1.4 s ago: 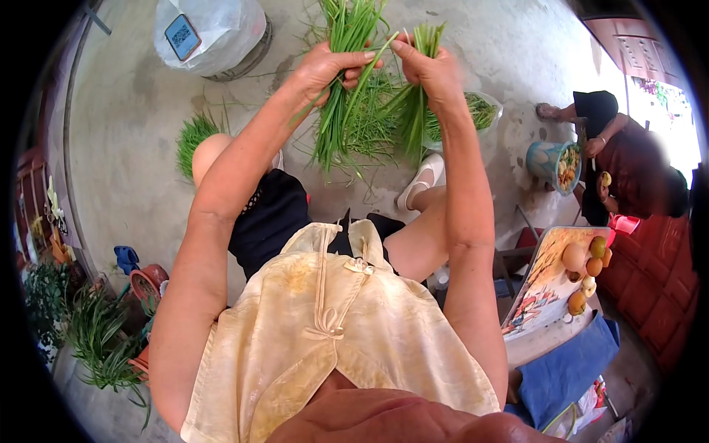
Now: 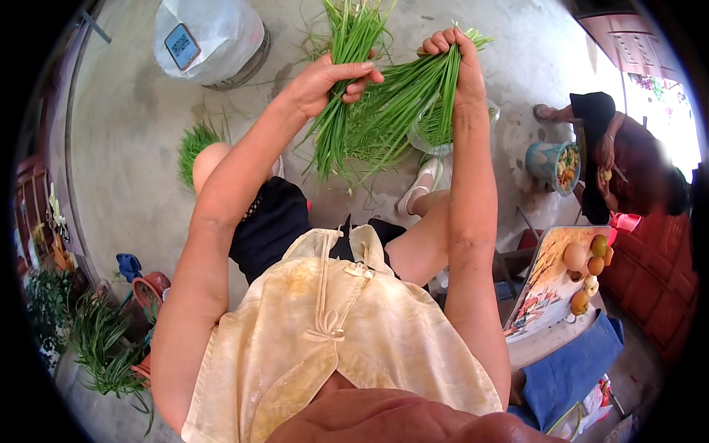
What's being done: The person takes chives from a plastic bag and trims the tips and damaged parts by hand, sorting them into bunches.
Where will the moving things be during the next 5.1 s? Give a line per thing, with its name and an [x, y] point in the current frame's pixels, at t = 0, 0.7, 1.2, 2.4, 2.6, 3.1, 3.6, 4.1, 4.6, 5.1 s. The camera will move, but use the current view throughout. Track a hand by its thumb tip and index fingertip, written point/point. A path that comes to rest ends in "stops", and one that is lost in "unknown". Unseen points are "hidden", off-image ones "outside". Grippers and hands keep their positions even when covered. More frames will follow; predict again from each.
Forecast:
loose bunch of untrimmed chives: [347, 73] [333, 87] [328, 72] [343, 74] [357, 69] [351, 68] [341, 66] [351, 66] [363, 80] [332, 75]
neat bunch of trimmed chives: [430, 78] [465, 85] [430, 87] [421, 98] [422, 92] [416, 104] [431, 85] [410, 95] [428, 86] [472, 83]
left hand: [368, 64]/[376, 58] [355, 80]/[351, 83] [360, 62]/[356, 54] [371, 67]/[363, 59] [384, 61]/[377, 50] [380, 60]/[374, 50] [368, 52]/[366, 42] [379, 63]/[377, 52] [391, 86]/[387, 69] [356, 60]/[355, 58]
right hand: [457, 31]/[453, 41] [498, 35]/[499, 41] [424, 33]/[427, 41] [390, 49]/[392, 48] [398, 48]/[400, 52] [397, 50]/[396, 59] [401, 58]/[408, 58] [396, 49]/[395, 55] [416, 36]/[416, 37] [508, 39]/[508, 41]

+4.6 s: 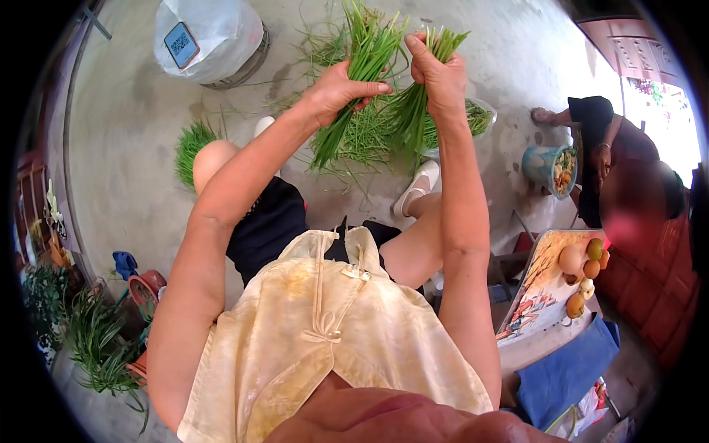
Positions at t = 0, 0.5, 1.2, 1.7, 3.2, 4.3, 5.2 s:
loose bunch of untrimmed chives: [359, 82] [329, 77] [321, 87] [341, 74] [340, 78] [337, 87] [327, 75]
neat bunch of trimmed chives: [423, 89] [468, 86] [451, 88] [411, 95] [399, 100] [410, 90] [412, 93]
left hand: [386, 88]/[383, 72] [352, 62]/[352, 60] [346, 74]/[341, 71] [369, 72]/[364, 61] [369, 68]/[363, 60] [358, 66]/[372, 57] [354, 57]/[354, 45]
right hand: [412, 38]/[413, 40] [504, 42]/[504, 44] [474, 34]/[474, 41] [397, 45]/[401, 53] [381, 52]/[385, 55] [391, 53]/[392, 55] [389, 54]/[386, 55]

